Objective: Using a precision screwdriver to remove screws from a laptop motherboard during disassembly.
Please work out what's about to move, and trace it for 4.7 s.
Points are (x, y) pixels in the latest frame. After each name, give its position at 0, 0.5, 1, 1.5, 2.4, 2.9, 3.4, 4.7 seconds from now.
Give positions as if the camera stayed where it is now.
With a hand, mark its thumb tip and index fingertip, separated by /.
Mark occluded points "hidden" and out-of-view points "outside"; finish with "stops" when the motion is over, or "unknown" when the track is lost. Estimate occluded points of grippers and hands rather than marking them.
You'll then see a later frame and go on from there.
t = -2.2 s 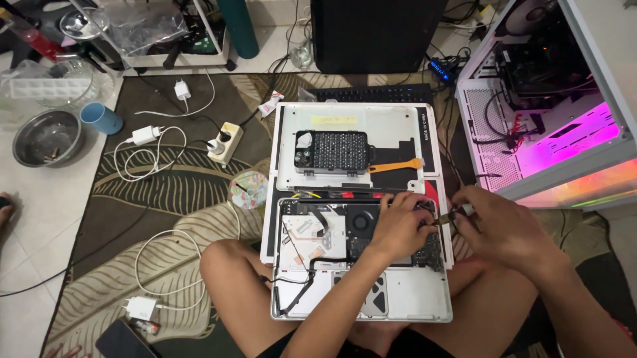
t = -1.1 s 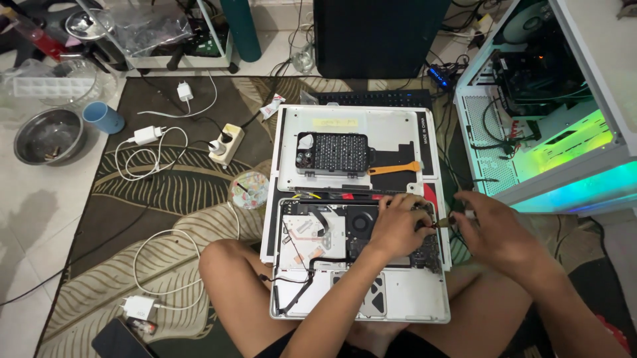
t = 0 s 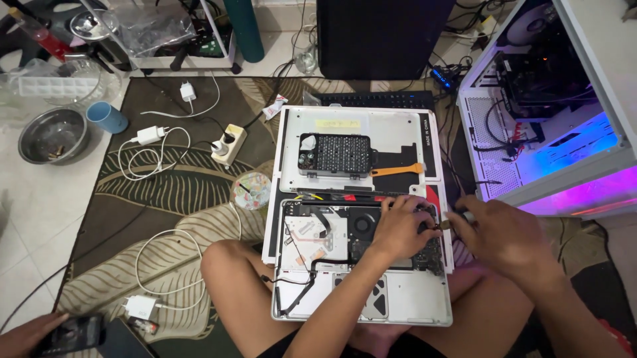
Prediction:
precision screwdriver: (456, 222) (457, 223) (457, 221) (455, 220) (461, 223) (460, 224) (461, 225) (488, 236)
left hand: (437, 234)/(430, 231) (434, 235)/(430, 231) (435, 236)/(430, 234) (434, 236)/(429, 234) (433, 242)/(429, 236) (431, 247)/(430, 237) (431, 248)/(429, 236) (421, 279)/(413, 277)
right hand: (457, 220)/(464, 209) (463, 225)/(460, 206) (460, 226)/(457, 202) (455, 214)/(458, 200) (466, 220)/(472, 202) (463, 218)/(472, 206) (467, 224)/(472, 206) (500, 231)/(507, 218)

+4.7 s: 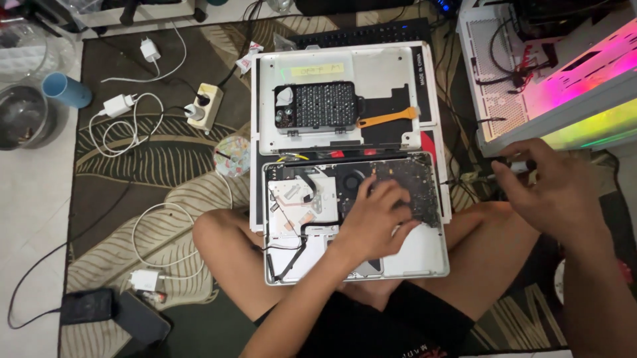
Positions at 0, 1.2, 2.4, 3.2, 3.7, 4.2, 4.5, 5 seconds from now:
precision screwdriver: (490, 174) (420, 249) (421, 274) (416, 280) (413, 278) (404, 279) stops
left hand: (413, 226)/(406, 223) (350, 283)/(345, 264) (333, 285)/(336, 279) (343, 284)/(343, 279) (343, 286)/(341, 285) (346, 288)/(341, 285) (341, 291)/(336, 286) (346, 285)/(349, 287)
right hand: (503, 168)/(513, 153) (429, 247)/(437, 240) (438, 267)/(448, 266) (430, 275)/(439, 271) (424, 273)/(432, 270) (406, 273)/(416, 273) stops

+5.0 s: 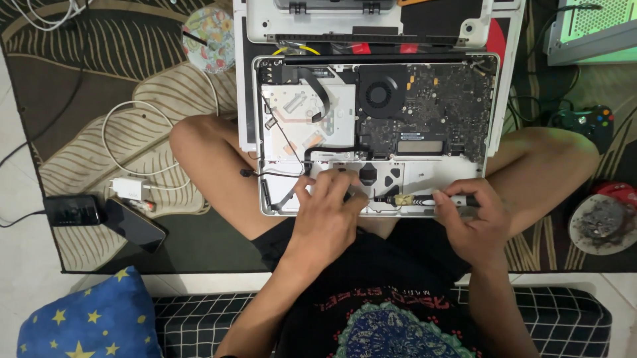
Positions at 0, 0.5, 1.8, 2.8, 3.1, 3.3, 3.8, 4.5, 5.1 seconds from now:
precision screwdriver: (424, 200) (425, 199) (445, 192) (445, 192) (445, 194) (447, 194) (479, 199) (479, 203) (463, 180)
left hand: (357, 202)/(362, 205) (367, 200)/(363, 204) (363, 197)/(361, 191) (377, 212)/(375, 209) (380, 216)/(378, 212) (383, 204)/(393, 176) (405, 188)/(406, 178) (399, 201)/(402, 188) (372, 161)/(370, 127)
right hand: (434, 191)/(446, 193) (442, 186)/(449, 190) (464, 190)/(475, 186) (463, 190)/(474, 188) (463, 191)/(474, 188) (466, 191)/(478, 189) (520, 201)/(533, 202) (515, 199)/(521, 200) (495, 178)/(504, 178)

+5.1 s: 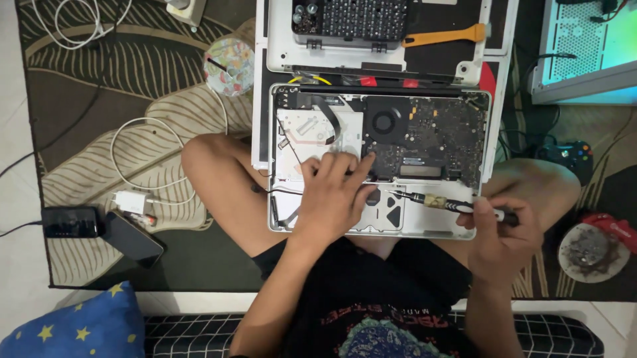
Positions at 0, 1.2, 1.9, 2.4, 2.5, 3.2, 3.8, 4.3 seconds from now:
precision screwdriver: (454, 206) (417, 142) (410, 140) (378, 135) (376, 132) (378, 121) hidden hidden
left hand: (373, 185)/(372, 155) (358, 169)/(361, 162) (357, 169)/(361, 136) (358, 169)/(355, 130) (360, 169)/(356, 131) (372, 139)/(377, 116) (369, 136)/(374, 128) (370, 134)/(373, 128)
right hand: (482, 204)/(490, 204) (430, 136)/(444, 138) (408, 127)/(423, 127) (375, 129)/(388, 120) (379, 136)/(387, 120) (383, 128)/(382, 107) (366, 116)/(383, 100) (362, 121)/(372, 109)

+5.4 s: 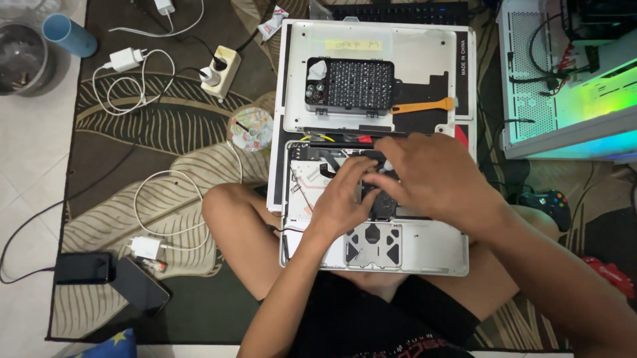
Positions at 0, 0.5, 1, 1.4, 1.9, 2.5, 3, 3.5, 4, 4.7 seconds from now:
precision screwdriver: (379, 167) (375, 171) (378, 170) (384, 168) (403, 167) (483, 204) (452, 182) (442, 183) (436, 183) (423, 175)
left hand: (377, 194)/(376, 163) (377, 192)/(377, 166) (378, 191)/(381, 168) (377, 193)/(379, 166) (380, 195)/(380, 170) (414, 234)/(418, 230) (406, 244)/(419, 235) (394, 194)/(396, 176) (394, 195)/(399, 186) (394, 194)/(396, 181)
right hand: (384, 175)/(384, 149) (388, 175)/(381, 166) (382, 179)/(384, 155) (384, 174)/(388, 153) (418, 158)/(421, 150) (496, 195)/(499, 192) (460, 176)/(467, 171) (452, 175)/(459, 170) (435, 171)/(450, 169) (423, 172)/(430, 161)

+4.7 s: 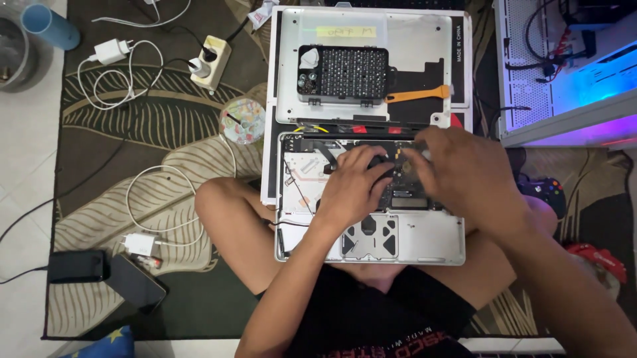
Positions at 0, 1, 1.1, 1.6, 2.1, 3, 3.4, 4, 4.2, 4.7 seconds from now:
precision screwdriver: (415, 161) (421, 157) (423, 157) (425, 157) (427, 159) (423, 161) (427, 161) (462, 168) (467, 183) (453, 202)
left hand: (387, 181)/(389, 168) (387, 180)/(391, 169) (387, 181)/(391, 170) (387, 182)/(391, 170) (388, 182)/(391, 171) (387, 182)/(390, 172) (388, 183)/(389, 170) (392, 177)/(391, 173) (390, 173)/(392, 170) (394, 168)/(389, 168)
right hand: (415, 157)/(423, 146) (437, 166)/(438, 132) (427, 163)/(442, 131) (426, 158)/(444, 129) (439, 154)/(445, 139) (433, 162)/(436, 137) (437, 150)/(449, 143) (487, 156)/(494, 155) (491, 173)/(494, 176) (474, 185)/(471, 194)

